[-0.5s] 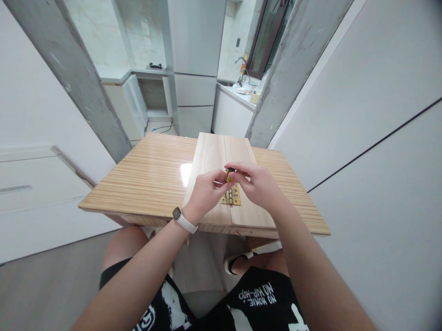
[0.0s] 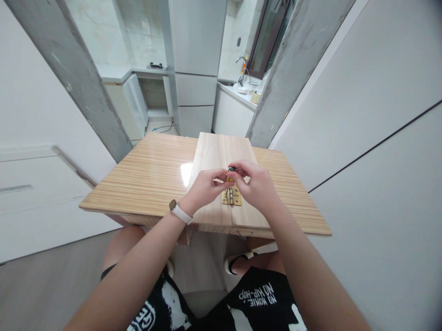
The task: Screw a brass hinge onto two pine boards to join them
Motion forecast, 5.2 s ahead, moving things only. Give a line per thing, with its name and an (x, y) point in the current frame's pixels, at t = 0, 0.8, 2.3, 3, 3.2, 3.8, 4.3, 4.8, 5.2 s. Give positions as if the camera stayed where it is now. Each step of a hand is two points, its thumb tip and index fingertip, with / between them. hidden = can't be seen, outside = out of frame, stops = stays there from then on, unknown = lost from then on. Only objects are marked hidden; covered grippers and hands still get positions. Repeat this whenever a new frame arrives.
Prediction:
yellow and black screwdriver: (230, 177) (231, 176) (237, 174) (265, 167) (264, 167) (261, 166) (260, 163) (272, 169) (278, 168)
left hand: (234, 183)/(235, 180) (233, 182)/(235, 179) (232, 184)/(231, 173) (212, 184)/(213, 181) (212, 184)/(213, 181) (212, 184)/(213, 181) (213, 182)/(214, 181) (239, 169)/(238, 169) (236, 168)/(237, 170)
right hand: (230, 173)/(227, 171) (230, 174)/(230, 174) (236, 167)/(237, 168) (280, 161)/(277, 165) (279, 160)/(276, 166) (275, 159)/(272, 164) (273, 156)/(271, 160) (288, 165)/(284, 168) (296, 164)/(292, 166)

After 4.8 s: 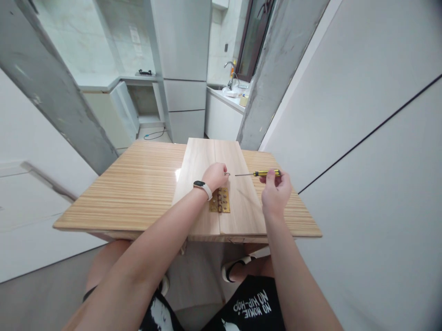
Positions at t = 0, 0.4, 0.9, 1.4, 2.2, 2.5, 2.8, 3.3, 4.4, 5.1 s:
yellow and black screwdriver: (258, 174) (262, 173) (256, 174) (254, 174) (241, 178) (237, 180) (236, 180) (235, 180) stops
small metal screw: hidden (226, 172) (224, 176) (222, 179) (227, 193) (228, 197) (228, 197) (229, 198) (228, 197) hidden
left hand: (227, 174)/(226, 174) (225, 173)/(226, 175) (221, 177)/(221, 179) (219, 180)/(219, 182) (227, 197)/(229, 197) stops
right hand: (272, 169)/(270, 172) (279, 168)/(276, 170) (279, 169)/(273, 170) (273, 168)/(268, 165) (247, 169)/(245, 167) (239, 169)/(238, 167) (236, 169)/(238, 168) (234, 170)/(236, 170) (230, 169)/(237, 172) (232, 172)/(230, 166)

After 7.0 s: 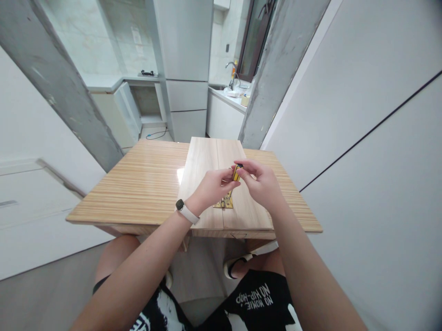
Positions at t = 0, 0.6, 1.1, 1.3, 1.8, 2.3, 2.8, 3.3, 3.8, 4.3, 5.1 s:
right hand: (238, 170)/(234, 164) (234, 171)/(234, 161) (235, 173)/(241, 172) (233, 172)/(243, 173) (240, 172)/(232, 165) (233, 171)/(240, 172) (238, 172)/(232, 165) (232, 171)/(242, 174) (239, 170)/(229, 163) (234, 170)/(243, 174) (237, 168)/(235, 165)

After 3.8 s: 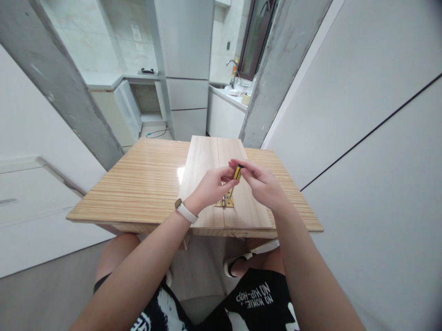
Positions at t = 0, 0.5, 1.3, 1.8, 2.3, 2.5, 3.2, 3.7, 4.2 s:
right hand: (240, 169)/(230, 162) (235, 169)/(244, 173) (238, 167)/(236, 164) (239, 169)/(245, 173) (241, 170)/(234, 164) (238, 171)/(237, 166) (240, 170)/(234, 165) (232, 171)/(242, 175) (239, 172)/(229, 165)

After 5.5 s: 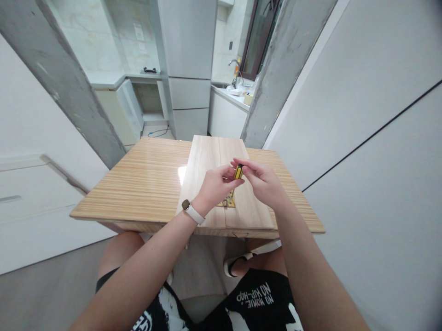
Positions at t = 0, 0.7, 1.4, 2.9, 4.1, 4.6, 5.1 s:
right hand: (242, 168)/(232, 161) (241, 171)/(239, 167) (238, 172)/(236, 167) (240, 171)/(244, 173) (240, 172)/(242, 171) (241, 171)/(244, 172) (240, 173)/(235, 167)

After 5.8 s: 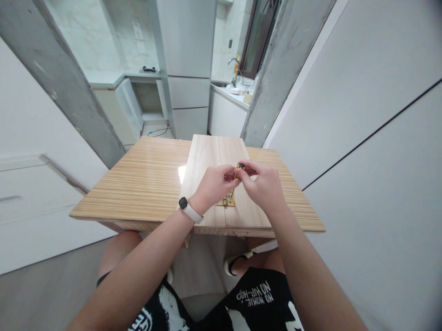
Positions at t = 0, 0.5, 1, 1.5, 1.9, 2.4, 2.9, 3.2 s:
right hand: (237, 171)/(236, 167) (237, 170)/(240, 172) (241, 172)/(235, 167) (237, 171)/(233, 167) (236, 170)/(239, 171) (237, 168)/(242, 175) (240, 174)/(237, 169) (238, 172)/(237, 171)

